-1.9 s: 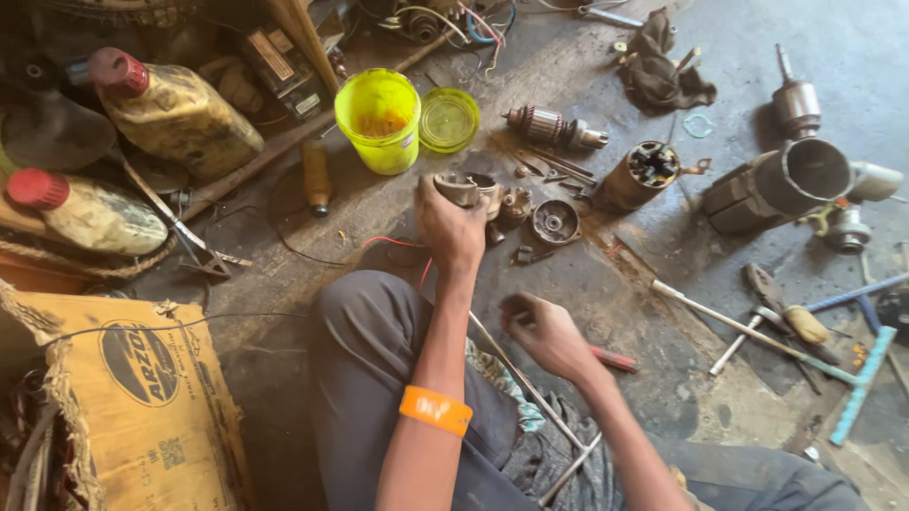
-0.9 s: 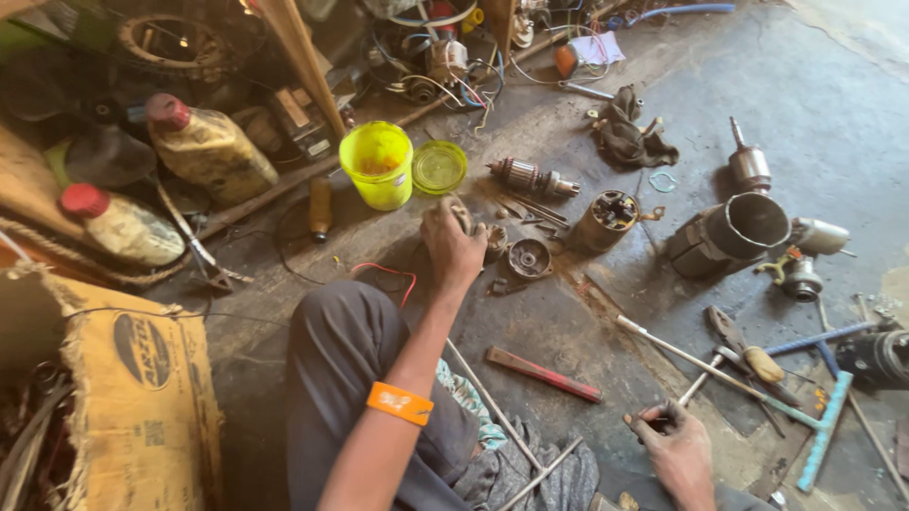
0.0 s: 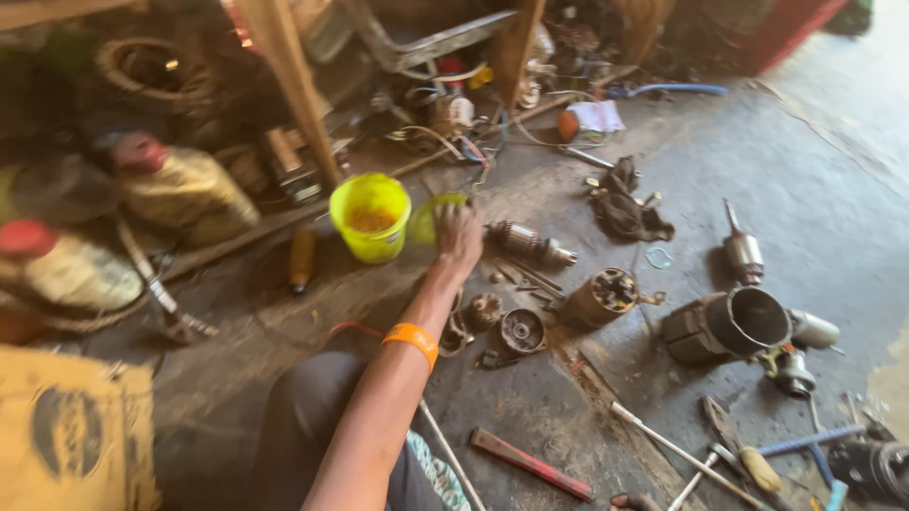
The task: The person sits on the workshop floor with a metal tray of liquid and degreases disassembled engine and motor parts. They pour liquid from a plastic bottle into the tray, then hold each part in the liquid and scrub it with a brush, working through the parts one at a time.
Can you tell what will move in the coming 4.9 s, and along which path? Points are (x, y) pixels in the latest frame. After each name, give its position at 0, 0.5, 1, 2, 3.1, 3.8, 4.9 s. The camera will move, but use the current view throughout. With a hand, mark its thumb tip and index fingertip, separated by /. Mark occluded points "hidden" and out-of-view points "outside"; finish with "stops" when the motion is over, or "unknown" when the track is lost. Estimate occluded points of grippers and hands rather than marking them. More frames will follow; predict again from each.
yellow-green bucket lid: (440, 220) (367, 190) (374, 202) hidden (362, 205) stops
rectangular metal tray: (433, 26) (433, 26) (433, 26) (475, 88) outside outside (631, 397)
left hand: (478, 207)/(477, 195) (333, 171)/(326, 176) (406, 178)/(358, 148) (392, 173)/(380, 183) outside outside (608, 278)/(575, 282)
right hand: (599, 469)/(603, 466) (586, 467)/(591, 461) (581, 466)/(585, 458) (639, 434)/(645, 419) outside outside outside

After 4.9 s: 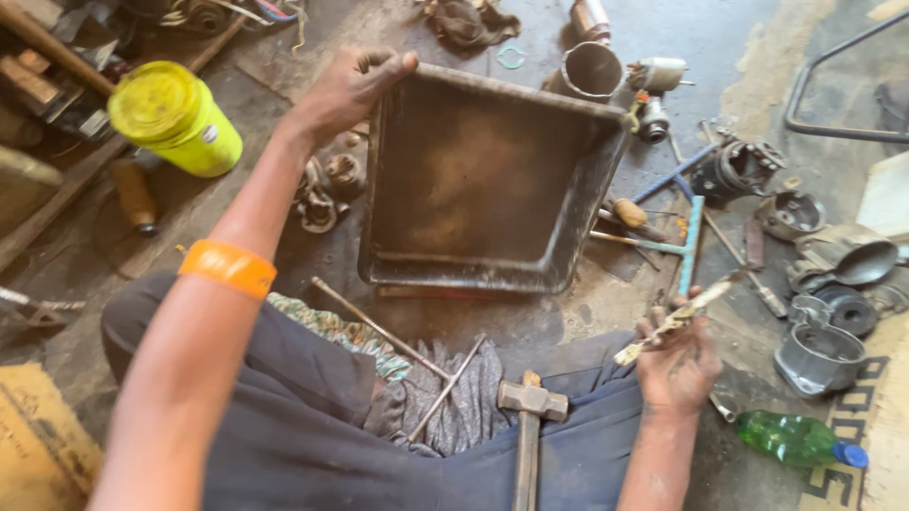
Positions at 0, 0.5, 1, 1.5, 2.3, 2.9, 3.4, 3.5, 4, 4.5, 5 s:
rectangular metal tray: (490, 182) (494, 210) (493, 209) (482, 251) (427, 259) (480, 259) (511, 253) (514, 252) (481, 276) (503, 272) (509, 255)
thin worn cleaning brush: (682, 315) (680, 311) (677, 311) (670, 308) (582, 249) (599, 218) (640, 220) (647, 215) (626, 216) (611, 223) (608, 194)
left hand: (409, 65)/(395, 90) (441, 299)/(419, 305) (493, 298)/(511, 275) (494, 339)/(523, 319) (329, 218)/(313, 197) (376, 236)/(362, 226) (409, 242)/(394, 241) (410, 236)/(395, 236) (395, 247)/(379, 250) (392, 233)/(391, 231) (413, 252)/(388, 219)
right hand: (704, 320)/(696, 292) (699, 318)/(689, 293) (696, 316)/(690, 290) (687, 314)/(683, 289) (570, 261)/(577, 248) (607, 227)/(608, 215) (633, 232)/(650, 220) (642, 230)/(659, 218) (605, 237)/(620, 224) (603, 240)/(612, 231) (600, 204)/(620, 191)

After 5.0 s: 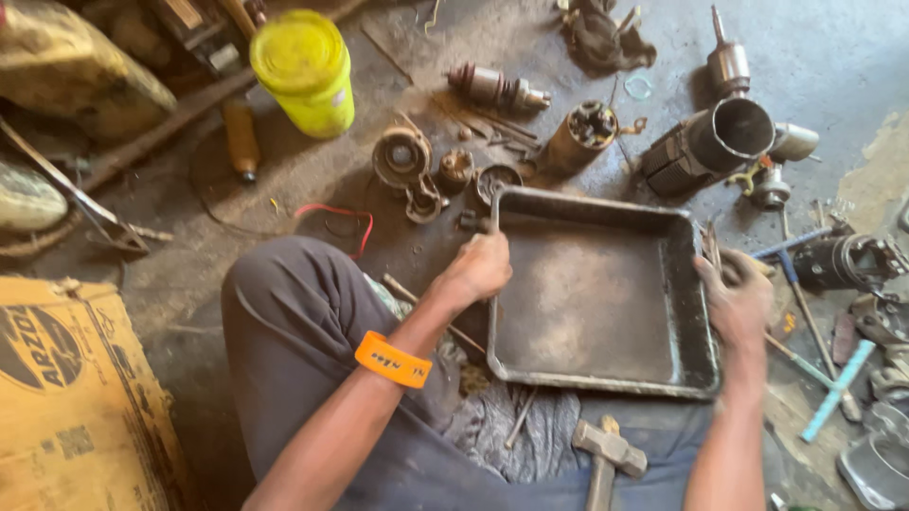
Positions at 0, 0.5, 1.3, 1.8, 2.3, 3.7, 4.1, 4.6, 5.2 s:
rectangular metal tray: (602, 292) (591, 302) (571, 305) (568, 298) (564, 282) (556, 291) (559, 293) (566, 289) (557, 293)
thin worn cleaning brush: (712, 253) (702, 274) (707, 285) (688, 286) hidden hidden (705, 318) (708, 353) (748, 342)
left hand: (499, 262)/(478, 222) (481, 254)/(467, 211) (511, 263)/(499, 225) (566, 384)/(588, 371) (555, 369)/(604, 339) (546, 378)/(588, 359) (470, 267)/(460, 222) (489, 234)/(470, 188) (504, 246)/(494, 208)
right hand: (702, 261)/(724, 252) (697, 289)/(700, 281) (692, 291)/(689, 290) (684, 298)/(691, 289) (715, 402)/(704, 402) (695, 343)/(708, 333) (672, 327)/(684, 315) (728, 325)/(720, 317) (779, 348)/(779, 339)

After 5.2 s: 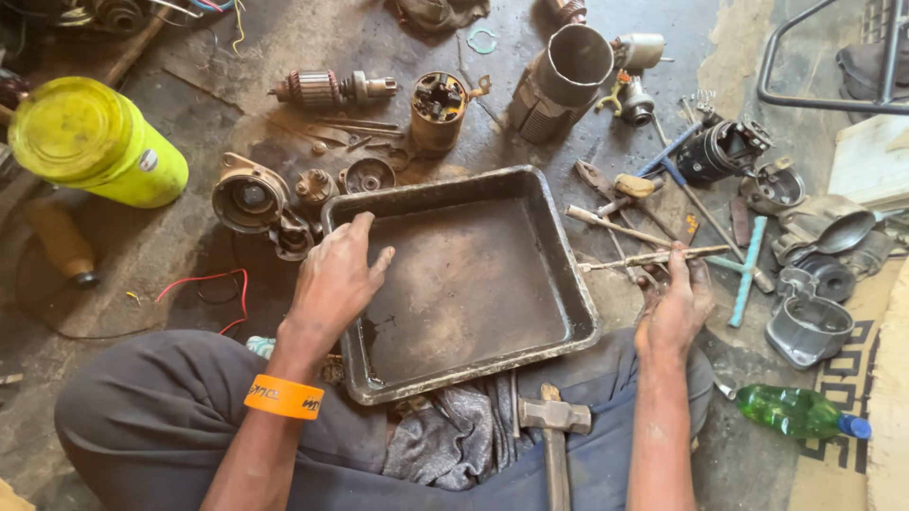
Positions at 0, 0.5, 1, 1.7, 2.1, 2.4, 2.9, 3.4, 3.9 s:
thin worn cleaning brush: (653, 258) (714, 292) (552, 462) outside (622, 399) (544, 342) (604, 390) (570, 438) (537, 425)
grey-beige cloth rag: hidden hidden hidden (724, 498) (602, 448) (602, 401) (520, 356) (583, 361) (577, 356)
left hand: (388, 254)/(366, 218) (470, 344)/(453, 334) (487, 442)/(483, 419) (650, 496)/(651, 462) (577, 446)/(606, 404) (578, 402)/(584, 385) (481, 350)/(504, 351) (542, 388)/(564, 354) (509, 380)/(569, 353)
right hand: (680, 255)/(678, 246) (764, 290)/(754, 278) (546, 480)/(546, 431) outside (636, 471)/(653, 429) (577, 448)/(578, 419) (622, 462)/(610, 434) (588, 386)/(587, 368) (579, 379)/(599, 368)

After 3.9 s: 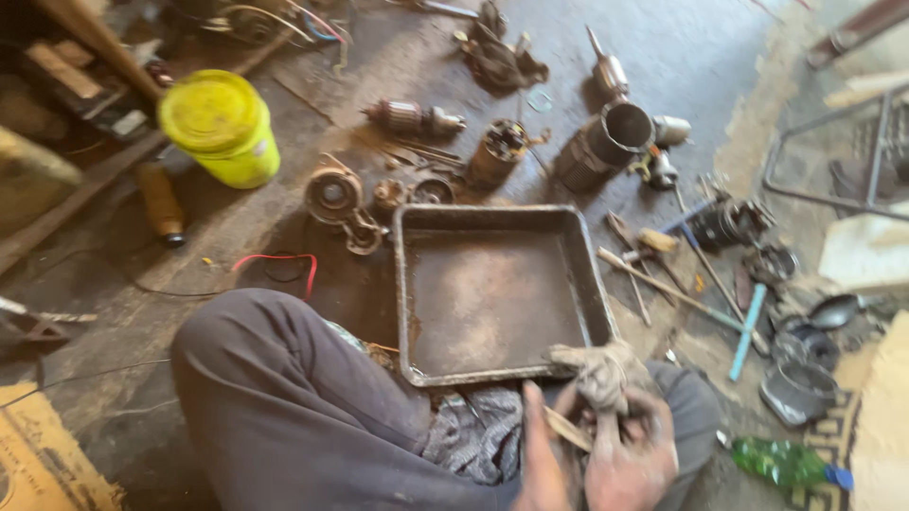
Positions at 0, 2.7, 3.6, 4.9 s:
grimy yellowish plastic oil bottle: (31, 177) outside (569, 397) (603, 366)
dull red bottle cap: hidden outside (617, 342) (585, 288)
left hand: (546, 384)/(597, 371) outside (663, 390)/(692, 352) (599, 334)/(626, 252)

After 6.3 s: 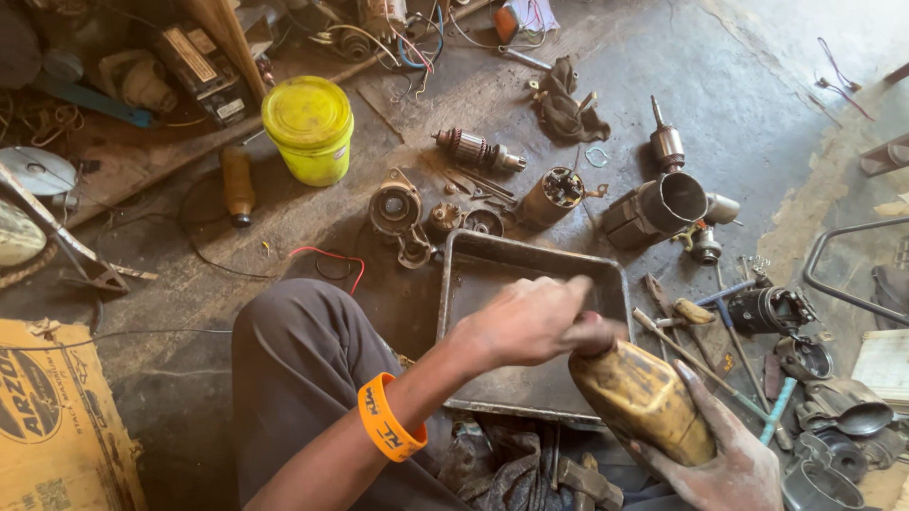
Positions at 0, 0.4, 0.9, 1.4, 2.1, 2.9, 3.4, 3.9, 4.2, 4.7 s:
grimy yellowish plastic oil bottle: (643, 399) (648, 395) (663, 402) (669, 402) (666, 399) (667, 399) (664, 402) (666, 401) (667, 401) (652, 401)
dull red bottle cap: (591, 332) (580, 319) (551, 259) (545, 257) (543, 264) (547, 269) (551, 279) (549, 276) (550, 277) (554, 305)
left hand: (614, 340)/(577, 322) (596, 315)/(563, 324) (572, 269)/(530, 266) (563, 272)/(535, 253) (544, 283)/(530, 250) (547, 286)/(536, 262) (564, 291)/(534, 282) (561, 290)/(534, 280) (563, 293)/(537, 279) (549, 316)/(554, 305)
right hand: (639, 447)/(688, 367) (646, 447)/(689, 366) (673, 457)/(697, 368) (682, 458)/(703, 368) (682, 456)/(699, 361) (686, 458)/(699, 364) (685, 460)/(698, 369) (689, 461)/(697, 366) (691, 460)/(697, 364) (671, 456)/(682, 360)

